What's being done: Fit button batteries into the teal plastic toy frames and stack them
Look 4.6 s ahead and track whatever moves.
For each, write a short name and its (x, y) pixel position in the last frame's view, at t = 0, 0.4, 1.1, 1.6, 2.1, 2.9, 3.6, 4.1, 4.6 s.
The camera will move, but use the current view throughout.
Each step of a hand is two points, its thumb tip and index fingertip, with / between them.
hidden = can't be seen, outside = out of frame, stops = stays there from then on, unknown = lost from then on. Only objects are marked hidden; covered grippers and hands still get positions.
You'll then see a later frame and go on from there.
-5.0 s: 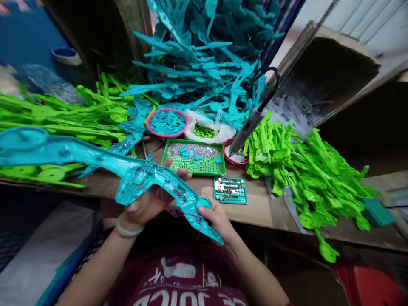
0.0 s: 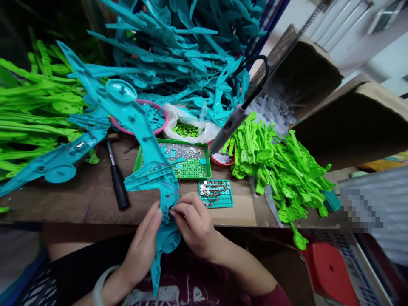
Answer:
teal plastic toy bow frame with wires: (157, 172) (152, 175) (169, 177) (141, 159) (51, 97) (111, 124) (79, 119) (37, 102) (77, 121)
left hand: (159, 210)/(164, 199) (171, 211)/(172, 207) (186, 220)/(185, 202) (147, 197)/(153, 198) (27, 122)/(52, 126) (112, 183)/(125, 168) (85, 175)/(103, 162) (40, 154)/(68, 148) (63, 143)/(58, 127)
right hand: (174, 215)/(168, 210) (219, 200)/(217, 200) (186, 216)/(180, 211) (207, 196)/(207, 200) (194, 208)/(193, 214) (161, 186)/(155, 172) (155, 156)/(143, 151) (90, 166)/(110, 144) (160, 224)/(163, 200)

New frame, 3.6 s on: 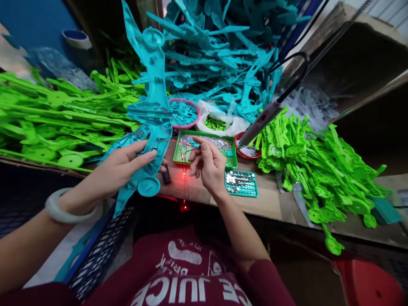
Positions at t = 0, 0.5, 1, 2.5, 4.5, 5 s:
teal plastic toy bow frame with wires: (156, 115) (74, 75) (143, 111) (169, 119) hidden hidden
left hand: (157, 152)/(163, 146) (134, 137)/(142, 136) (136, 134)/(131, 123) (153, 140)/(159, 126) unknown
right hand: (202, 142)/(191, 138) (159, 147)/(167, 133) (199, 199)/(201, 180) (241, 203)/(238, 198) unknown

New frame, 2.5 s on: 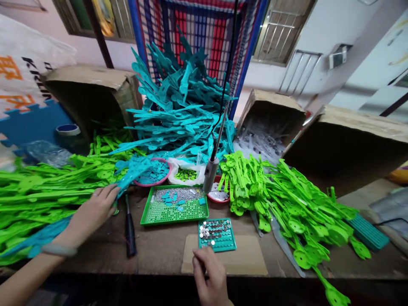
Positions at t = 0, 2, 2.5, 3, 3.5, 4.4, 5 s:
teal plastic toy bow frame with wires: hidden hidden hidden hidden (255, 282) (213, 270) (184, 234)

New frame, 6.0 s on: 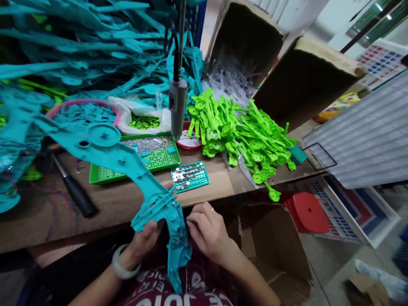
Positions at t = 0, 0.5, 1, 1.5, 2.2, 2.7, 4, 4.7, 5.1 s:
teal plastic toy bow frame with wires: (163, 198) (161, 205) (174, 188) (172, 194) (176, 191) (179, 191) (180, 189) stops
right hand: (191, 222)/(187, 222) (184, 215)/(185, 218) (188, 204)/(186, 208) (186, 207)/(183, 205) (189, 202)/(187, 200) (192, 204)/(189, 203) (191, 202)/(189, 201) (190, 200)/(187, 199) (187, 194)/(186, 193)

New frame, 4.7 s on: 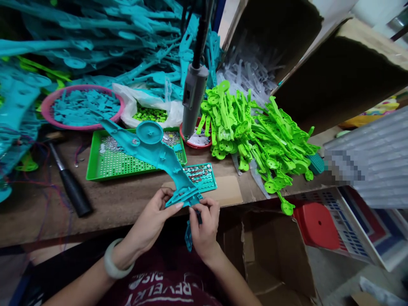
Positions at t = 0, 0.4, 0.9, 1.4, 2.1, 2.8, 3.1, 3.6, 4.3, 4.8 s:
teal plastic toy bow frame with wires: (186, 195) (185, 194) (186, 194) (178, 195) (173, 186) (176, 188) (165, 196) (153, 206) (145, 165) (149, 165)
left hand: (183, 201)/(176, 193) (184, 198)/(175, 195) (182, 203)/(172, 200) (181, 203)/(173, 189) (172, 195)/(169, 180) (176, 195)/(176, 187) (162, 207)/(168, 199) (178, 225)/(180, 222) (150, 203)/(164, 192) (153, 196)/(167, 185)
right hand: (194, 209)/(191, 208) (192, 203)/(191, 201) (181, 199)/(181, 196) (186, 174)/(187, 177) (182, 169)/(182, 171) (238, 154)/(240, 157) (296, 181)/(298, 184) (214, 171)/(211, 171) (207, 173)/(207, 177) (162, 205)/(163, 210)

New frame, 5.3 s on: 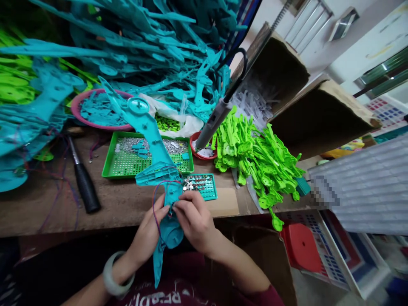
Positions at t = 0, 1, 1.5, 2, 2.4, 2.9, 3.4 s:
teal plastic toy bow frame with wires: (164, 173) (164, 175) (163, 178) (135, 167) (111, 174) (118, 175) (111, 171)
left hand: (171, 201)/(176, 192) (172, 204)/(173, 191) (171, 211)/(177, 202) (149, 208)/(157, 193) (130, 215)/(138, 196) (138, 217)/(143, 202) (131, 214)/(134, 199)
right hand: (176, 211)/(170, 207) (176, 211)/(172, 209) (180, 194)/(187, 190) (165, 182)/(163, 180) (148, 192)/(143, 192) (153, 192)/(152, 194) (153, 195)/(152, 200)

